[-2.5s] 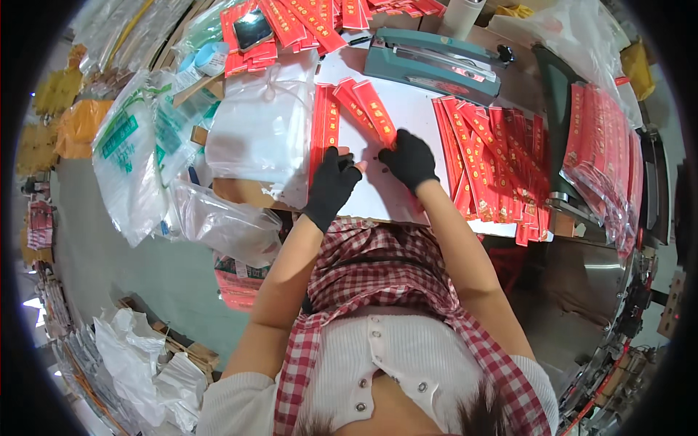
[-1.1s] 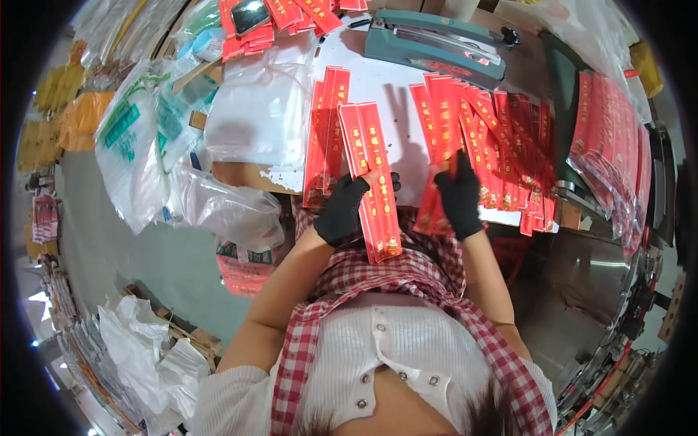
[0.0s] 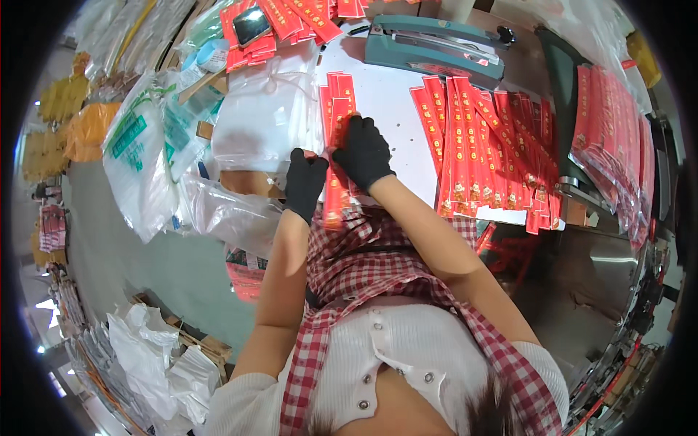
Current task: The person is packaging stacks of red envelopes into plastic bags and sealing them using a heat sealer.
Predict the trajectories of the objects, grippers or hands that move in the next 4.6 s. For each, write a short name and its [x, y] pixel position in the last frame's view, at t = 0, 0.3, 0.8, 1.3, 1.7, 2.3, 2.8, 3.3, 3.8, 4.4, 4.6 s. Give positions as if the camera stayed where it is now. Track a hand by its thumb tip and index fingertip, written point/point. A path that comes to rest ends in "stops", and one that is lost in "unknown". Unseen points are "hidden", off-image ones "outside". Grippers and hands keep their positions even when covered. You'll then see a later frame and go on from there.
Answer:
bunch of red envelopes: [339, 153] [360, 180] [357, 171] [385, 171] [350, 164] [336, 151] [371, 137] [372, 140] [372, 140] [373, 114] [378, 118]
left hand: [321, 154]/[310, 155] [359, 149]/[354, 155] [350, 155]/[353, 149] [367, 169]/[382, 162] [355, 165]/[359, 154] [344, 154]/[345, 147] [370, 141]/[343, 122] [356, 150]/[345, 133] [360, 153]/[351, 136] [357, 108]/[364, 97] [347, 116]/[361, 103]
right hand: [337, 151]/[356, 125] [350, 168]/[353, 156] [381, 169]/[380, 162] [376, 151]/[403, 125] [353, 113]/[369, 96] outside [394, 98]/[417, 73] [281, 15]/outside [310, 1]/outside [378, 116]/[377, 115] [388, 124]/[378, 127]

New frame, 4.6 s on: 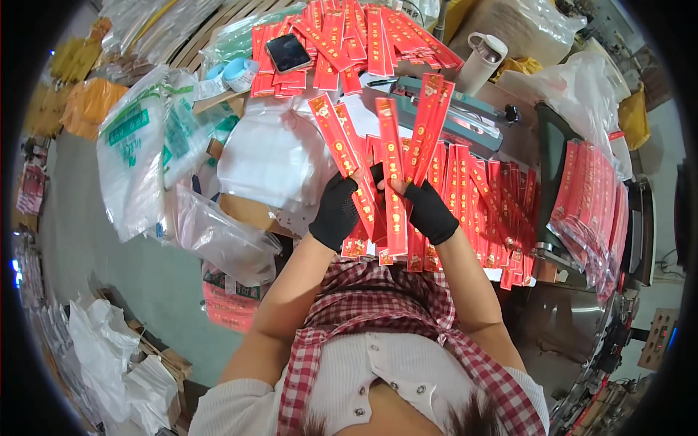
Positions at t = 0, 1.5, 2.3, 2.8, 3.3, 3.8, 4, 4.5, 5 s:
bunch of red envelopes: [384, 174] [413, 227] [439, 192] [446, 161] [400, 248] [412, 258] [401, 254] [397, 253] [391, 251]
left hand: [359, 170]/[371, 159] [427, 216]/[425, 196] [436, 223]/[400, 141] [448, 224]/[425, 126] [409, 212]/[421, 186] [316, 193]/[316, 168] [272, 176]/[268, 164] [267, 174]/[265, 164] [288, 157]/[279, 155]
right hand: [394, 183]/[382, 183] [430, 221]/[425, 208] [424, 253]/[474, 157] [416, 200]/[462, 142] [400, 195]/[396, 160] [420, 196]/[398, 178] [406, 192]/[385, 176] [399, 185]/[378, 171] [386, 188]/[366, 172]

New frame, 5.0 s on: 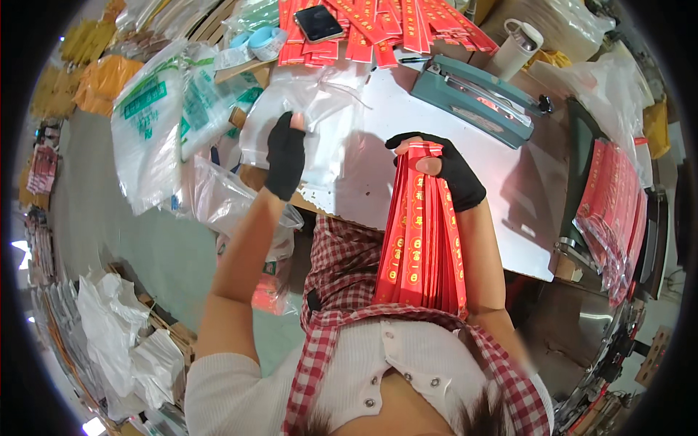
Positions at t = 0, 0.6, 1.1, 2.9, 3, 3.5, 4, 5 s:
bunch of red envelopes: [421, 231] [426, 231] [416, 227] [422, 231] [426, 231] [413, 200] [423, 214] [492, 164]
small clear plastic bag: [305, 129] [312, 124] [329, 120] [428, 191] [432, 189] [414, 177] [426, 202] [490, 142]
left hand: [317, 127]/[307, 125] [295, 123]/[287, 120] [357, 117]/[359, 112] [427, 248]/[417, 244] [422, 248]/[413, 246] [360, 235]/[356, 211] [392, 261]/[384, 233] [477, 78]/[481, 63]
right hand: [422, 165]/[400, 147] [429, 162]/[408, 150] [408, 162]/[386, 145] [441, 222]/[437, 208] [435, 259]/[432, 240] [447, 256]/[470, 237] [420, 281]/[430, 273] [580, 147]/[584, 120]

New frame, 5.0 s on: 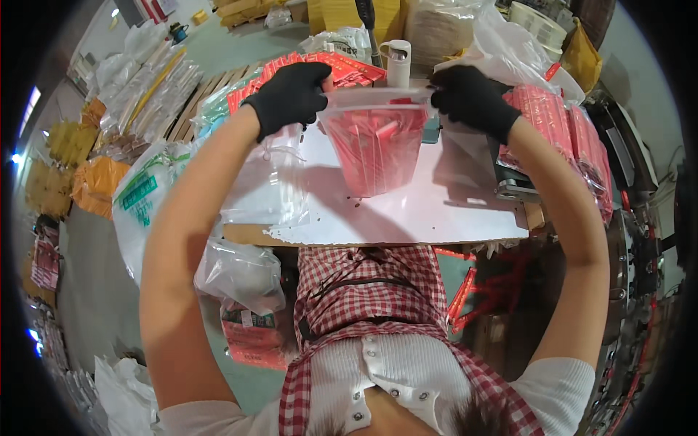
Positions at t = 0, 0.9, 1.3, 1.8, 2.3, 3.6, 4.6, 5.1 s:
bunch of red envelopes: [374, 147] [425, 149] [382, 152] [385, 148] [398, 151] [407, 199] [470, 199] [470, 199]
small clear plastic bag: [374, 136] [405, 142] [374, 145] [384, 142] [398, 147] [406, 196] [469, 200] [469, 200]
teal heat sealer: [430, 125] [430, 125] [430, 125] [372, 100] [390, 110] [385, 122] stops
large clear bag with green print: [245, 296] [245, 296] [245, 296] [245, 296] [245, 296] [233, 303] [231, 331] [173, 314]
left hand: [323, 97]/[326, 87] [314, 190]/[334, 174] [363, 192]/[355, 171] [379, 149]/[385, 153] [329, 186]/[351, 190] [253, 308]/[239, 318] [240, 349]/[229, 341] [247, 358]/[234, 337]
right hand: [434, 95]/[429, 76] [390, 186]/[393, 171] [351, 131]/[352, 119] [402, 77]/[406, 65] [427, 119]/[432, 102] [433, 185]/[439, 159] [298, 311]/[277, 285] [245, 315]/[240, 311]

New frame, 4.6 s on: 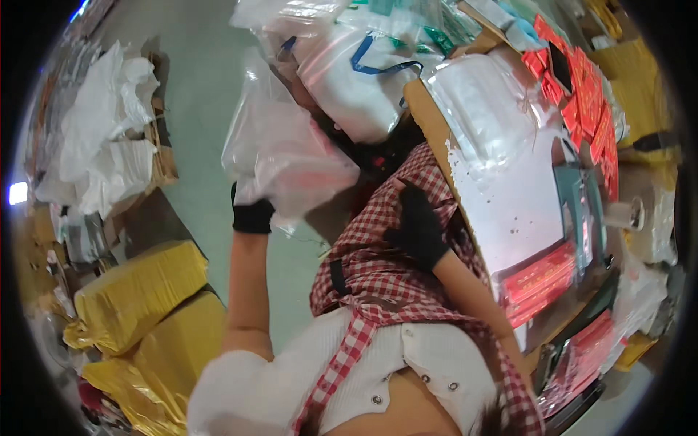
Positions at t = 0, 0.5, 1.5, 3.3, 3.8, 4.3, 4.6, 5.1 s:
large clear bag with green print: [286, 153] [321, 155] [513, 235] [645, 197] [643, 222] [639, 249] [638, 289] [641, 254]
sealed pack of red envelopes: hidden hidden hidden [638, 228] [622, 239] [607, 248] [615, 281] [615, 281]
left hand: [274, 176]/[271, 157] [303, 240]/[321, 212] [370, 110]/[397, 121] unknown
right hand: [380, 226]/[394, 186] [401, 253]/[399, 240] [437, 278]/[443, 269] unknown

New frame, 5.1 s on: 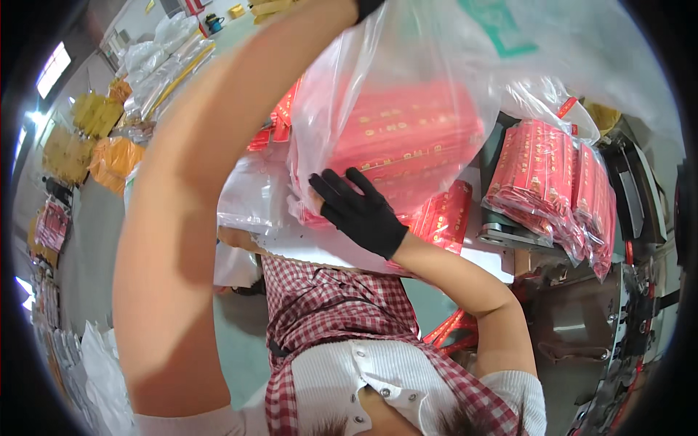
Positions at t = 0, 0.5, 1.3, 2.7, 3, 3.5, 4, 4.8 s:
large clear bag with green print: [414, 82] [140, 157] [247, 305] [247, 305] [247, 305] [247, 305] [247, 305] [251, 320]
sealed pack of red envelopes: [406, 129] [384, 174] [383, 211] [436, 206] [452, 169] [432, 167] stops
sealed pack of red envelopes: hidden [357, 266] [357, 266] [357, 266] [357, 266] [349, 250] [372, 281] [356, 300]
left hand: outside [69, 170]/[68, 166] [221, 311]/[233, 307] [312, 294]/[298, 271] [312, 291]/[296, 269] [313, 303]/[299, 293] [309, 292]/[303, 276] [263, 325]/[245, 317]
right hand: [338, 211]/[318, 196] [322, 249]/[309, 218] [378, 247]/[371, 174] [444, 202]/[449, 174] [419, 157]/[423, 119] [370, 254]/[354, 218] [367, 273]/[357, 234] [351, 308]/[336, 273]

